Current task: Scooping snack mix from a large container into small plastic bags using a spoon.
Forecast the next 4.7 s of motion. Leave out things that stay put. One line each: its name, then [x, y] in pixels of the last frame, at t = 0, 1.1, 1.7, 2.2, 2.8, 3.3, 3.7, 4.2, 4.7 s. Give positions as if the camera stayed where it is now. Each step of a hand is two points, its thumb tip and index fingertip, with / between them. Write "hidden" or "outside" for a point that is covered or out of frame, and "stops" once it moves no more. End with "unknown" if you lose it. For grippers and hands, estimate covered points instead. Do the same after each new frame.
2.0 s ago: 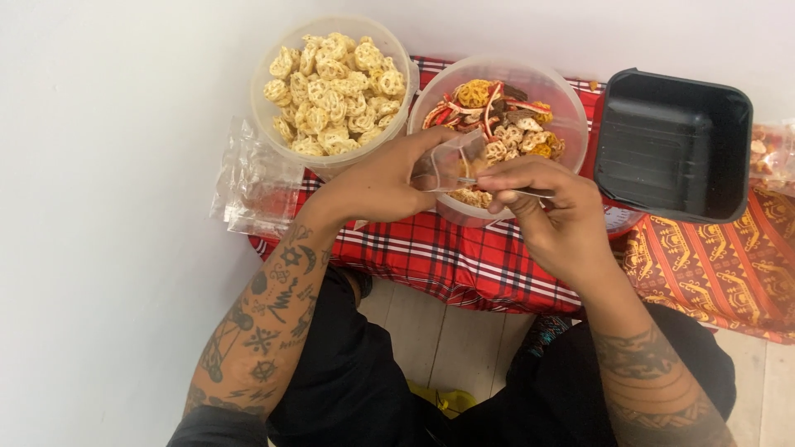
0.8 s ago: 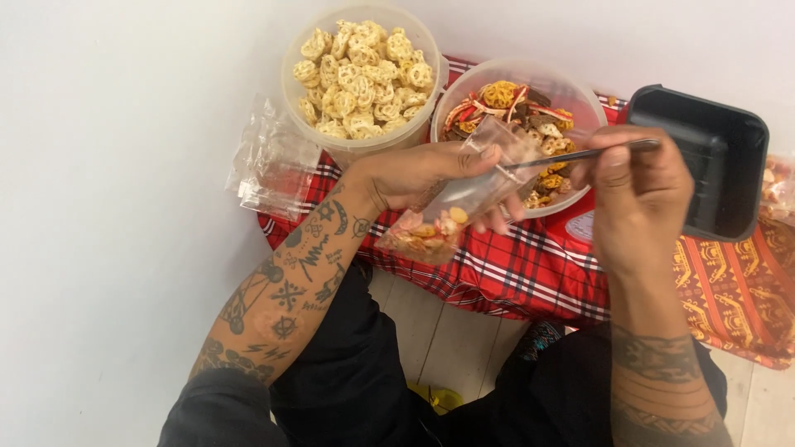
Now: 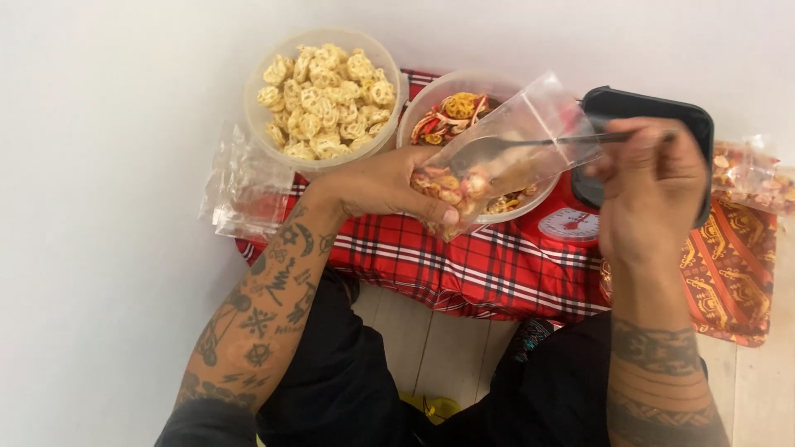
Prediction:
metal spoon: [559, 142] [566, 148] [589, 146] [552, 159] [509, 172] [496, 177] [518, 164] [522, 160] [563, 138]
small clear zip bag of snack mix: [494, 155] [481, 170] [467, 174] [480, 181] [470, 180] [460, 183] [468, 171] [472, 160] [459, 148]
left hand: [449, 225]/[463, 197] [433, 238]/[458, 207] [416, 234]/[441, 205] [417, 241]/[444, 202] [418, 250]/[445, 215] [421, 250]/[437, 224] [424, 237]/[442, 210] [438, 226]/[459, 185] [433, 212]/[439, 185]
right hand: [646, 129]/[627, 132] [650, 127]/[630, 120] [682, 125]/[662, 125] [634, 130]/[617, 130] [573, 147]/[563, 143] [559, 153]/[545, 148] [593, 142]/[575, 134] [600, 141]/[587, 131] [634, 147]/[622, 141]

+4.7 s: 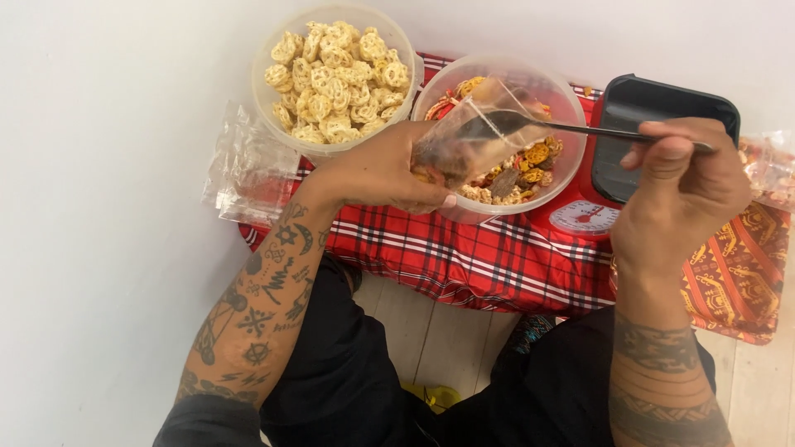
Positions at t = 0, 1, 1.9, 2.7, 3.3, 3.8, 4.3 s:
metal spoon: [584, 129] [531, 166] [534, 164] [508, 164] [517, 164] [526, 159] [537, 150]
small clear zip bag of snack mix: [472, 137] [465, 174] [487, 175] [464, 169] [461, 160] [450, 158] [443, 143]
left hand: [442, 203]/[449, 175] [456, 206]/[477, 173] [445, 244]/[481, 214] [428, 215]/[441, 178] [433, 203]/[440, 163] [431, 199]/[432, 151] [429, 179]/[420, 143]
right hand: [662, 141]/[646, 135] [569, 169]/[558, 157] [600, 148]/[593, 154] [537, 169]/[533, 169] [549, 157]/[549, 164] [556, 161]/[550, 143] [580, 144]/[551, 139]

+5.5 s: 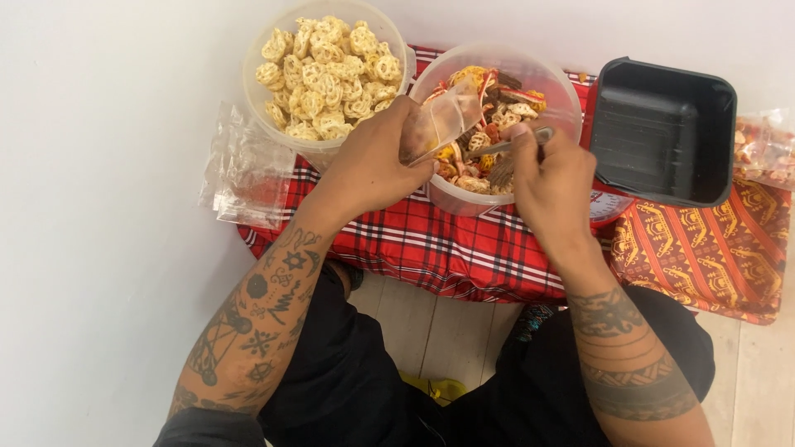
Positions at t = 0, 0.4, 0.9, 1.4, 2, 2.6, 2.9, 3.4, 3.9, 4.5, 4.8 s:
metal spoon: [494, 148] [555, 125] [512, 141] [503, 147] [541, 133] [596, 135] [486, 165] [520, 142] [510, 148] [616, 124] [540, 141]
small clear zip bag of snack mix: [441, 122] [439, 124] [439, 127] [439, 129] [440, 131] [456, 155] [447, 157] [432, 127] [435, 129] [439, 143] [447, 151]
left hand: [432, 166]/[415, 125] [428, 165]/[417, 122] [433, 167]/[416, 122] [434, 171]/[416, 124] [427, 170]/[417, 126] [442, 193]/[421, 152] [447, 201]/[426, 165] [435, 171]/[416, 129] [443, 169]/[420, 131] [437, 185]/[416, 125] [442, 198]/[430, 147]
right hand: [525, 131]/[504, 138] [590, 105]/[577, 112] [519, 140]/[517, 138] [526, 132]/[501, 140] [580, 111]/[559, 122] [666, 105]/[638, 114] [500, 170]/[488, 163] [532, 136]/[534, 141] [538, 129]/[519, 135] [691, 95]/[657, 107] [596, 121]/[580, 125]

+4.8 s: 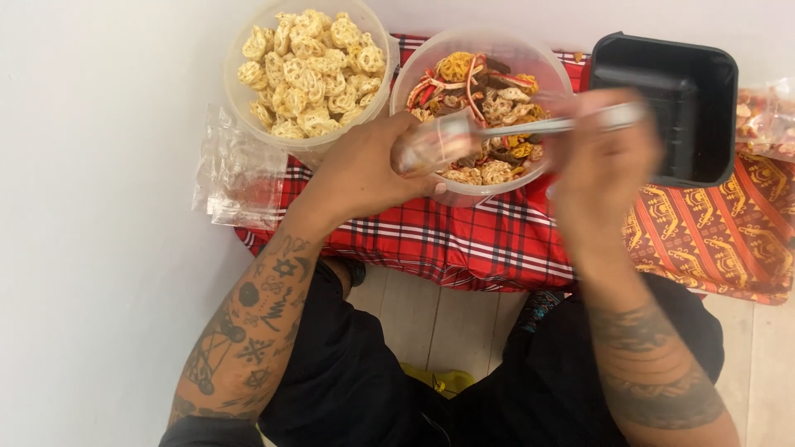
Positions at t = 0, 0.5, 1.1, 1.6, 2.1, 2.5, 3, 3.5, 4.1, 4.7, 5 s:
metal spoon: [528, 128] [544, 142] [571, 146] [590, 150] [588, 139] [607, 112] [625, 87] [567, 102] [566, 106] [571, 113] [569, 114]
small clear zip bag of snack mix: [435, 143] [437, 185] [490, 186] [500, 191] [506, 178] [528, 125] [515, 120] [476, 133] [474, 134] [479, 146] [483, 146]
left hand: [431, 191]/[417, 139] [449, 179]/[468, 185] [524, 175]/[516, 196] [539, 181]/[569, 169] [545, 173]/[561, 154] [540, 187]/[547, 135] [496, 185]/[491, 126] [467, 194]/[460, 145] [476, 190]/[467, 131] [479, 141]/[487, 135] [485, 150]/[491, 137]
right hand: [584, 104]/[569, 109] [594, 126]/[593, 117] [613, 132]/[625, 124] [626, 130]/[621, 139] [635, 113]/[620, 120] [688, 82]/[666, 91] [726, 75]/[696, 77] [648, 92]/[631, 88] [644, 89]/[629, 94] stops

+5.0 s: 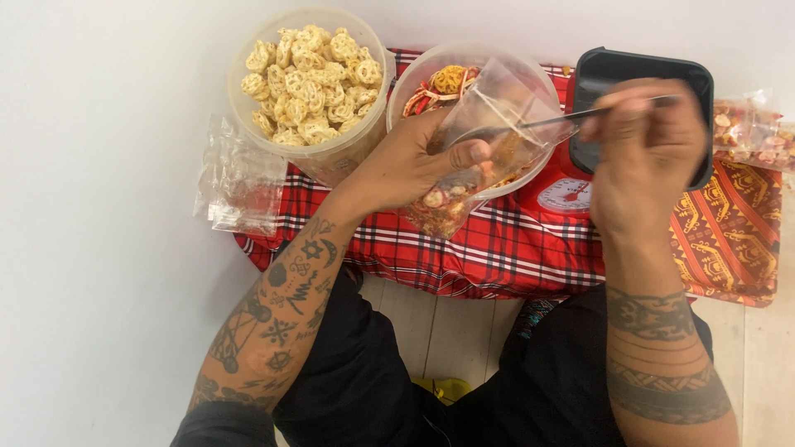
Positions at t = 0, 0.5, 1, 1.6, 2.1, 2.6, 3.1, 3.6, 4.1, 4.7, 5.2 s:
metal spoon: [559, 119] [546, 135] [522, 128] [544, 116] [559, 124] [568, 123] [568, 126] [533, 139] [599, 113] [544, 146] [466, 178]
small clear zip bag of snack mix: [479, 149] [478, 158] [468, 142] [497, 125] [482, 151] [457, 169] [467, 169] [482, 160] [507, 143] [468, 98] [455, 91]
left hand: [482, 152]/[487, 142] [491, 151]/[474, 152] [454, 112]/[465, 133] [494, 185]/[466, 80] [468, 194]/[484, 152] [435, 187]/[511, 144] [453, 162]/[479, 184] [473, 129]/[495, 145] [498, 96]/[497, 129] [431, 51]/[456, 82] [409, 66]/[444, 67]
right hand: [630, 99]/[615, 102] [594, 105]/[585, 113] [567, 112]/[565, 115] [602, 95]/[598, 102] [626, 103]/[616, 106] [634, 107]/[625, 101] [633, 108]/[623, 106] [569, 120]/[565, 125] [677, 91]/[652, 94] [553, 147]/[552, 143] [463, 208]/[483, 178]

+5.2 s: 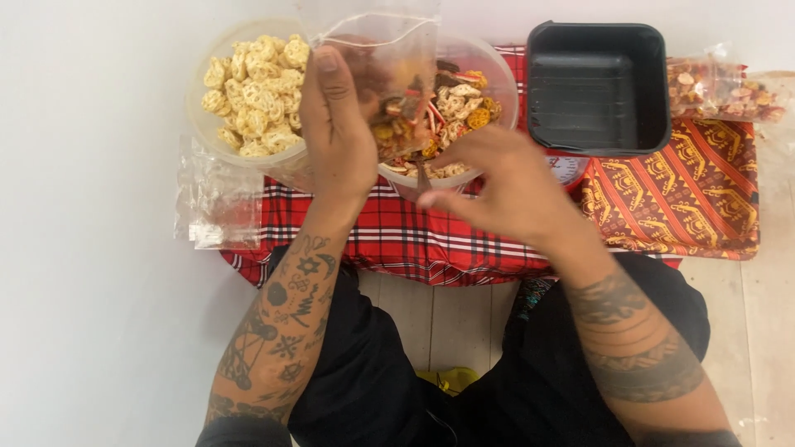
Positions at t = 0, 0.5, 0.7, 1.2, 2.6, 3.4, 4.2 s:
small clear zip bag of snack mix: [388, 84] [485, 73] [578, 33] [645, 38] [617, 70] [595, 82] [630, 36]
left hand: [330, 64]/[376, 60] [427, 75]/[465, 31] [510, 98]/[520, 38] [569, 122]/[579, 79] [597, 146]/[574, 85] [574, 170]/[572, 88] [560, 118]/[546, 41]
right hand: [420, 202]/[440, 169] [456, 136]/[487, 96] [519, 92]/[574, 31] [611, 64]/[638, 51] [704, 49]/[692, 37] [642, 86]/[699, 39] [685, 52]/[749, 4]

